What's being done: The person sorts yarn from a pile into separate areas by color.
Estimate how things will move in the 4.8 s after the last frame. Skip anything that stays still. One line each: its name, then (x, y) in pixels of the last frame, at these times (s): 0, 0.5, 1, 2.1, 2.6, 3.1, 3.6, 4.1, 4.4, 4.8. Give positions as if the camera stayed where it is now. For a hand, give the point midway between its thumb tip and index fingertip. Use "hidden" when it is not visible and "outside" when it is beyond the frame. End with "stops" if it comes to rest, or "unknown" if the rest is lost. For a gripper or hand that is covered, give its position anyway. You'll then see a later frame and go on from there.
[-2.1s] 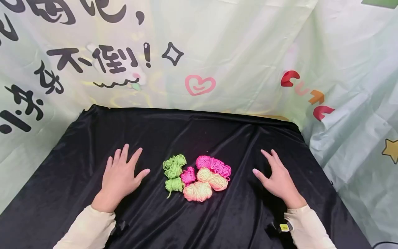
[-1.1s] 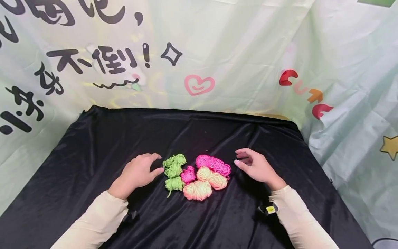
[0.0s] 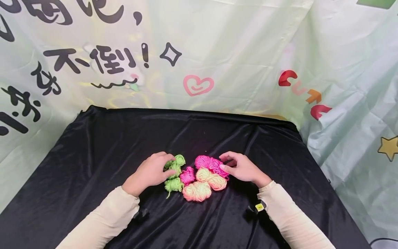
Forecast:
small pink yarn ball: (223, 170) (223, 170) (224, 169) (225, 166) (225, 163) (227, 162) (230, 159) (233, 155) (235, 153) (237, 151)
left hand: (178, 168) (189, 171) (196, 177) (194, 182) stops
right hand: (223, 164) (221, 169) (221, 170) (222, 168) (223, 166) (227, 163) (230, 160) (234, 156) (236, 153) (238, 151)

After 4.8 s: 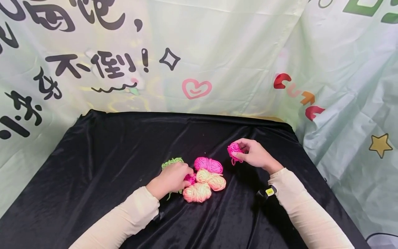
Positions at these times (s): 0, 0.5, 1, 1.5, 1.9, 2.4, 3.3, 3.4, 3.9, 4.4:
small pink yarn ball: (235, 151) (240, 149) (243, 147) (248, 146) (250, 146) (255, 145) (263, 145) (264, 146) (270, 146) (274, 146)
right hand: (236, 151) (241, 148) (246, 147) (250, 146) (252, 145) (257, 145) (266, 145) (267, 145) (272, 145) (277, 145)

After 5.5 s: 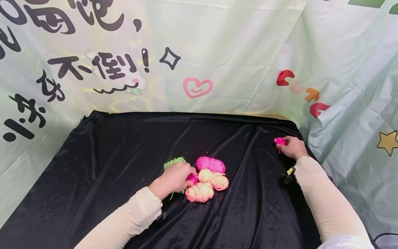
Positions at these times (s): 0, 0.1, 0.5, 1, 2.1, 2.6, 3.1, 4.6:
small pink yarn ball: (193, 178) (193, 178) (193, 178) (194, 178) (195, 164) (199, 161) (206, 156) (229, 145)
left hand: (197, 181) (197, 181) (196, 182) (198, 182) (200, 166) (205, 163) (212, 159) (236, 149)

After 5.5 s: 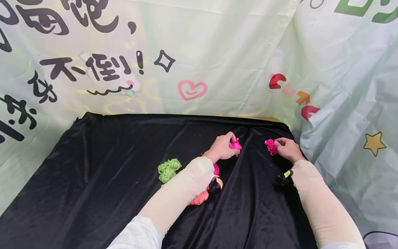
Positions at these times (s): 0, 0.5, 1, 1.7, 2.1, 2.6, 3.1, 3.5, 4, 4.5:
small pink yarn ball: (235, 145) (240, 146) (246, 148) (250, 149) (254, 145) (267, 148) stops
left hand: (241, 147) (245, 148) (252, 149) (257, 149) (262, 150) (265, 144) (267, 147) (268, 146) (266, 144) (257, 136)

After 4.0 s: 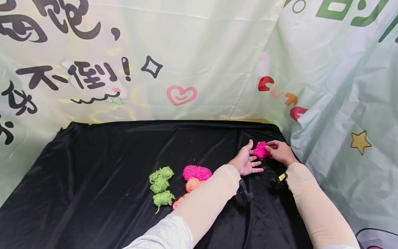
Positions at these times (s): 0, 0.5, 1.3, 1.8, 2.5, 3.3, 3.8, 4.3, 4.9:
left hand: (258, 146) (249, 139) (222, 143) (190, 151) (170, 180) (163, 199) stops
right hand: (270, 146) (273, 143) (254, 135) (232, 144) (212, 160) (200, 174) (202, 175) (202, 174) (205, 170)

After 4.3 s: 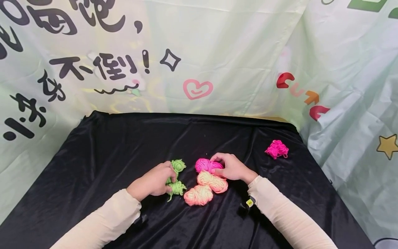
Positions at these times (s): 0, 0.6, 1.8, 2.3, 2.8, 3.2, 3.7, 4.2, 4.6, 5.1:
large pink yarn skein: (209, 166) (211, 163) (221, 156) (227, 155) (233, 153) (240, 151) (248, 152) (255, 150) (258, 150) (263, 147)
right hand: (214, 169) (218, 165) (229, 156) (234, 154) (241, 153) (248, 152) (256, 151) (263, 151) (266, 150) (271, 149)

